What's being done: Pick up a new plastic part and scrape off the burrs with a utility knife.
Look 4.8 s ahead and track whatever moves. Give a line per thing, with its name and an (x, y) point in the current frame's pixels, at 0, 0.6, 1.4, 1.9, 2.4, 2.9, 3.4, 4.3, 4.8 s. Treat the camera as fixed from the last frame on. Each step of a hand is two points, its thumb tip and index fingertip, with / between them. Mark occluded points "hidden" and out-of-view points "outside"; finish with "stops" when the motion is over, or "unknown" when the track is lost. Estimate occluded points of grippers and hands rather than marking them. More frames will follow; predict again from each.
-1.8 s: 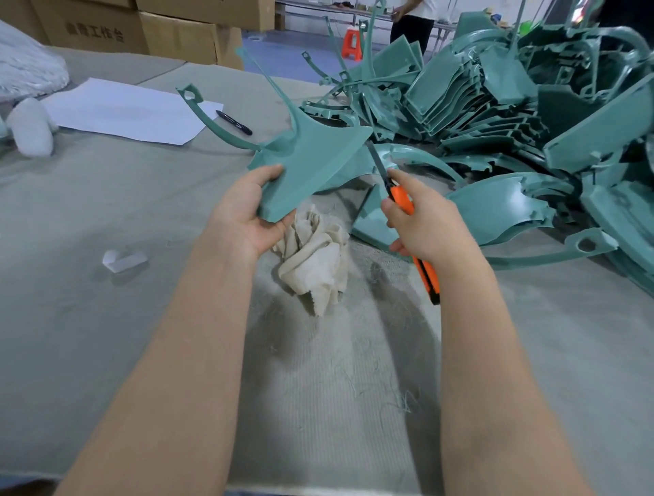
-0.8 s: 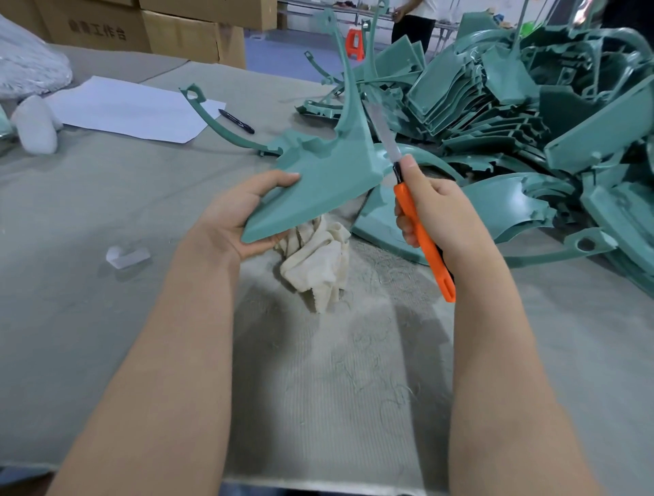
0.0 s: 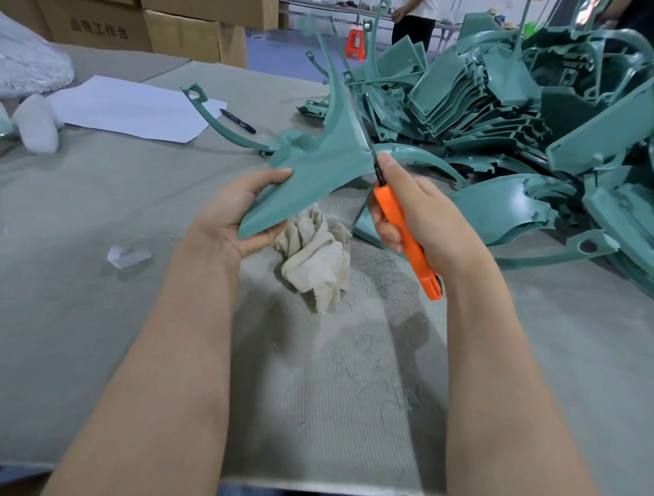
green plastic part with a long curved arm: (319, 172) (319, 176) (325, 169) (320, 169) (316, 154) (317, 162) (310, 147) (328, 161) (324, 156)
orange utility knife: (393, 210) (397, 211) (403, 180) (387, 185) (327, 212) (388, 181) (330, 208) (377, 187) (398, 184)
left hand: (293, 177)/(296, 182) (296, 179)/(302, 183) (298, 188)/(310, 186) (303, 189)/(316, 182) (295, 178)/(307, 161) (310, 184)/(325, 164) (287, 174)/(305, 161) (303, 168)/(320, 163) (297, 168)/(304, 162)
right hand: (375, 153)/(375, 220) (378, 156)/(385, 228) (387, 144)/(402, 200) (371, 151)/(386, 207) (290, 200)/(329, 237) (369, 148)/(381, 205) (297, 195)/(330, 234) (341, 184)/(342, 195) (366, 187)/(365, 194)

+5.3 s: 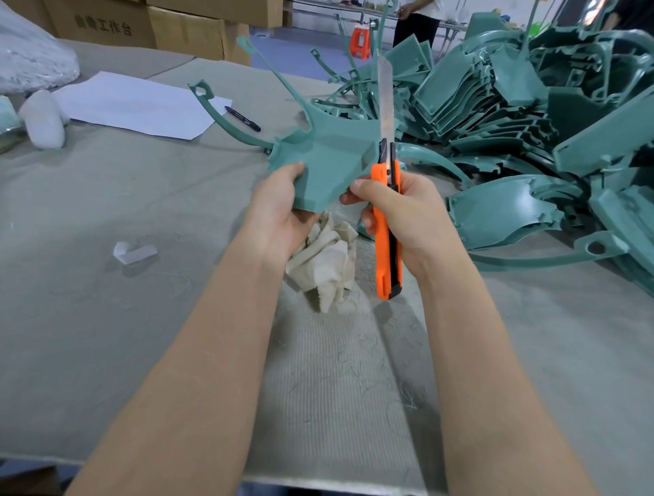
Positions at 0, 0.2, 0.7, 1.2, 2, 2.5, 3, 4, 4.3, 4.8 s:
green plastic part with a long curved arm: (332, 155) (331, 155) (324, 151) (319, 145) (327, 160) (320, 138) (321, 154) (308, 148) (324, 152) (330, 145)
orange utility knife: (386, 184) (384, 183) (375, 187) (414, 183) (392, 181) (332, 208) (393, 182) (380, 192) (381, 185) (339, 209)
left hand: (306, 164)/(315, 160) (306, 166)/(313, 160) (298, 162)/(309, 154) (295, 160)/(301, 152) (323, 174)/(346, 158) (298, 174)/(328, 152) (305, 175)/(315, 164) (307, 167)/(321, 149) (323, 167)/(339, 157) (313, 180)/(305, 172)
right hand: (352, 187)/(352, 192) (351, 191)/(354, 196) (341, 191)/(339, 196) (381, 180)/(388, 191) (382, 139)/(386, 196) (296, 193)/(327, 228) (381, 144)/(388, 198) (373, 151)/(377, 206) (368, 150)/(375, 202) (310, 192)/(327, 226)

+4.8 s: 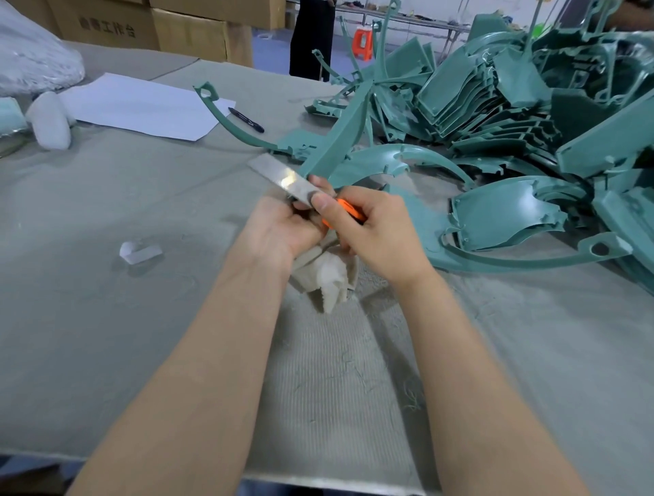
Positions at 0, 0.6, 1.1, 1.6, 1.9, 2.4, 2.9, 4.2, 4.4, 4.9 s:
green plastic part with a long curved arm: (335, 146) (348, 185) (355, 190) (351, 160) (344, 171) (342, 172) (340, 172) (338, 169) (338, 171) (347, 163)
orange utility knife: (343, 210) (418, 202) (442, 194) (441, 180) (422, 188) (403, 192) (384, 210) (390, 181) (390, 181) (349, 199)
left hand: (318, 181)/(310, 173) (325, 176)/(335, 171) (314, 124)/(365, 148) (342, 173)/(341, 157) (332, 189)/(332, 164) (338, 184)/(338, 166) (338, 186)/(341, 171) (332, 181)/(341, 168) (332, 180)/(342, 172) (320, 196)/(330, 196)
right hand: (315, 192)/(332, 226) (387, 183)/(396, 175) (411, 178)/(424, 188) (439, 138)/(428, 166) (407, 155)/(408, 197) (387, 163)/(394, 207) (371, 168)/(365, 207) (367, 155)/(379, 195) (364, 158)/(376, 197) (316, 187)/(335, 215)

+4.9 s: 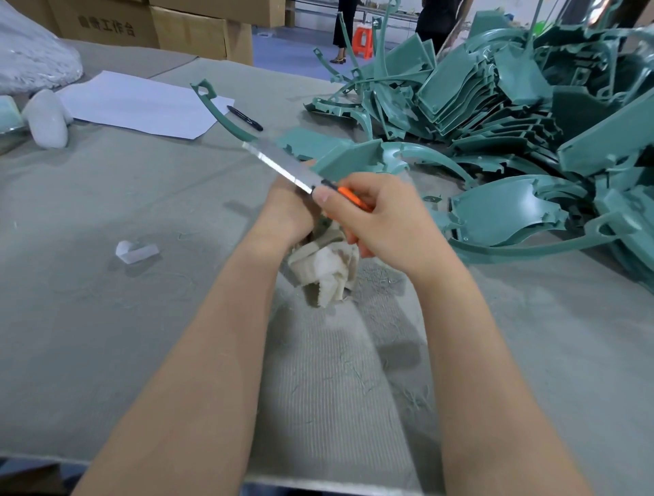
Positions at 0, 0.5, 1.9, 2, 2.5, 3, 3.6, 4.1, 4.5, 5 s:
green plastic part with a long curved arm: (345, 162) (331, 157) (334, 167) (336, 160) (337, 158) (344, 165) (341, 167) (340, 170) (346, 167) (346, 167)
orange utility knife: (347, 197) (380, 173) (386, 176) (375, 185) (374, 186) (417, 180) (387, 195) (378, 207) (332, 241) (415, 200)
left hand: (318, 195)/(328, 195) (327, 169)/(335, 169) (325, 175)/(333, 172) (325, 176)/(330, 175) (324, 179)/(329, 177) (327, 178)/(333, 171) (328, 177)/(332, 165) (329, 181)/(337, 176) (323, 187)/(329, 171) (331, 178)/(337, 159)
right hand: (314, 186)/(333, 214) (346, 165)/(350, 168) (362, 161)/(361, 182) (346, 178)/(353, 196) (343, 179)/(358, 197) (391, 147)/(394, 178) (387, 152)/(379, 197) (368, 166)/(379, 212) (308, 208)/(331, 249) (417, 161)/(403, 203)

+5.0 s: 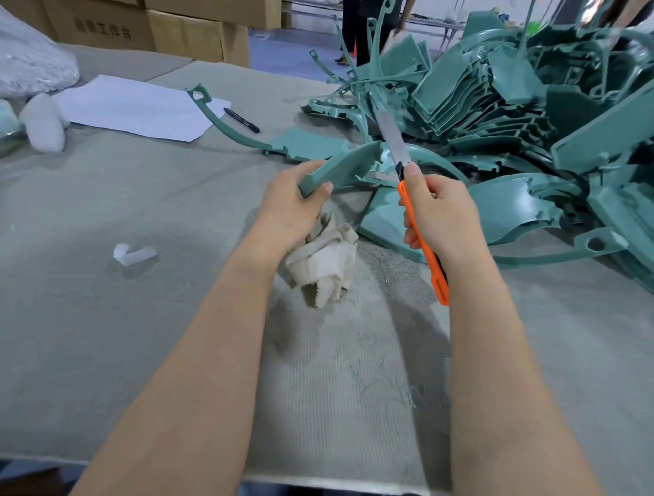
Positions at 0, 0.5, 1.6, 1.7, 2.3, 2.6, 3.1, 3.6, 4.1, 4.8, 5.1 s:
green plastic part with a long curved arm: (342, 168) (338, 170) (341, 169) (340, 169) (336, 171) (339, 171) (342, 166) (348, 166) (365, 178) (309, 143) (303, 143)
orange utility knife: (410, 199) (394, 209) (403, 184) (404, 183) (390, 182) (401, 184) (440, 181) (455, 165) (457, 167) (442, 188) (416, 183)
left hand: (327, 179)/(333, 160) (324, 181)/(331, 160) (326, 183)/(335, 166) (325, 182)/(331, 164) (325, 182)/(331, 166) (325, 183)/(331, 164) (327, 181)/(337, 162) (332, 179)/(344, 166) (345, 192)/(368, 168) (305, 156)/(301, 141) (303, 153)/(300, 139)
right hand: (411, 161)/(399, 202) (391, 172)/(388, 214) (389, 166)/(378, 180) (387, 174)/(383, 185) (374, 175)/(367, 171) (380, 174)/(383, 163) (427, 163)/(422, 173) (417, 149)/(413, 174) (419, 155)/(418, 173) (411, 186)/(419, 188) (399, 170)/(403, 168)

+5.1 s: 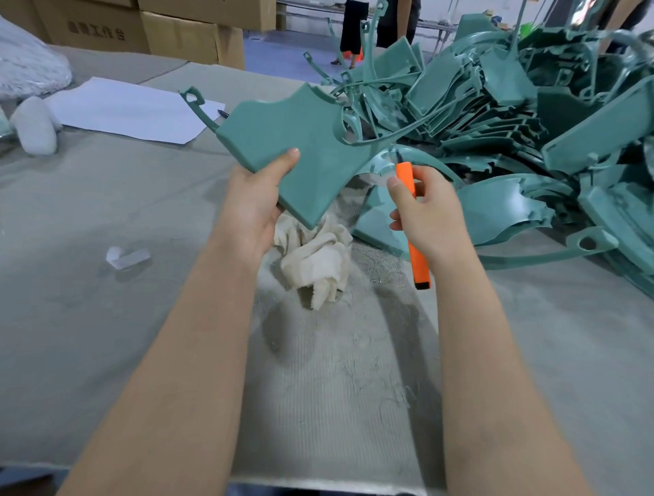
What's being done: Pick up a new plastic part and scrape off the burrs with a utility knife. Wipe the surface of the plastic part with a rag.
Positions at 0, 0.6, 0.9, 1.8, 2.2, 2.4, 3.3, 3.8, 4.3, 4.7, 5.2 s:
green plastic part with a long curved arm: (296, 145) (278, 153) (282, 164) (309, 154) (261, 128) (262, 135) (306, 125) (347, 127) (342, 204) (344, 199) (338, 187)
orange utility knife: (407, 184) (434, 197) (410, 185) (439, 192) (393, 249) (393, 249) (393, 249) (393, 249) (393, 249) hidden hidden
crumpled beige rag: (314, 257) (314, 257) (314, 257) (314, 257) (314, 257) (310, 261) (330, 185) (372, 195) (407, 189) (385, 189) (390, 169)
left hand: (296, 155)/(293, 141) (266, 137)/(263, 138) (258, 158)/(261, 156) (283, 165)/(290, 160) (255, 135)/(252, 123) (266, 140)/(270, 128) (292, 129)/(333, 135) (344, 126)/(377, 144) (333, 163)/(356, 172) (334, 148)/(370, 156) (341, 145)/(382, 143)
right hand: (392, 172)/(396, 169) (441, 171)/(425, 186) (407, 160)/(391, 176) (425, 167)/(427, 195) (341, 188)/(374, 188) (300, 243)/(314, 218) (338, 161)/(341, 136) (363, 180)/(370, 166) (419, 159)/(417, 153) (367, 138)/(372, 145) (354, 137)/(385, 129)

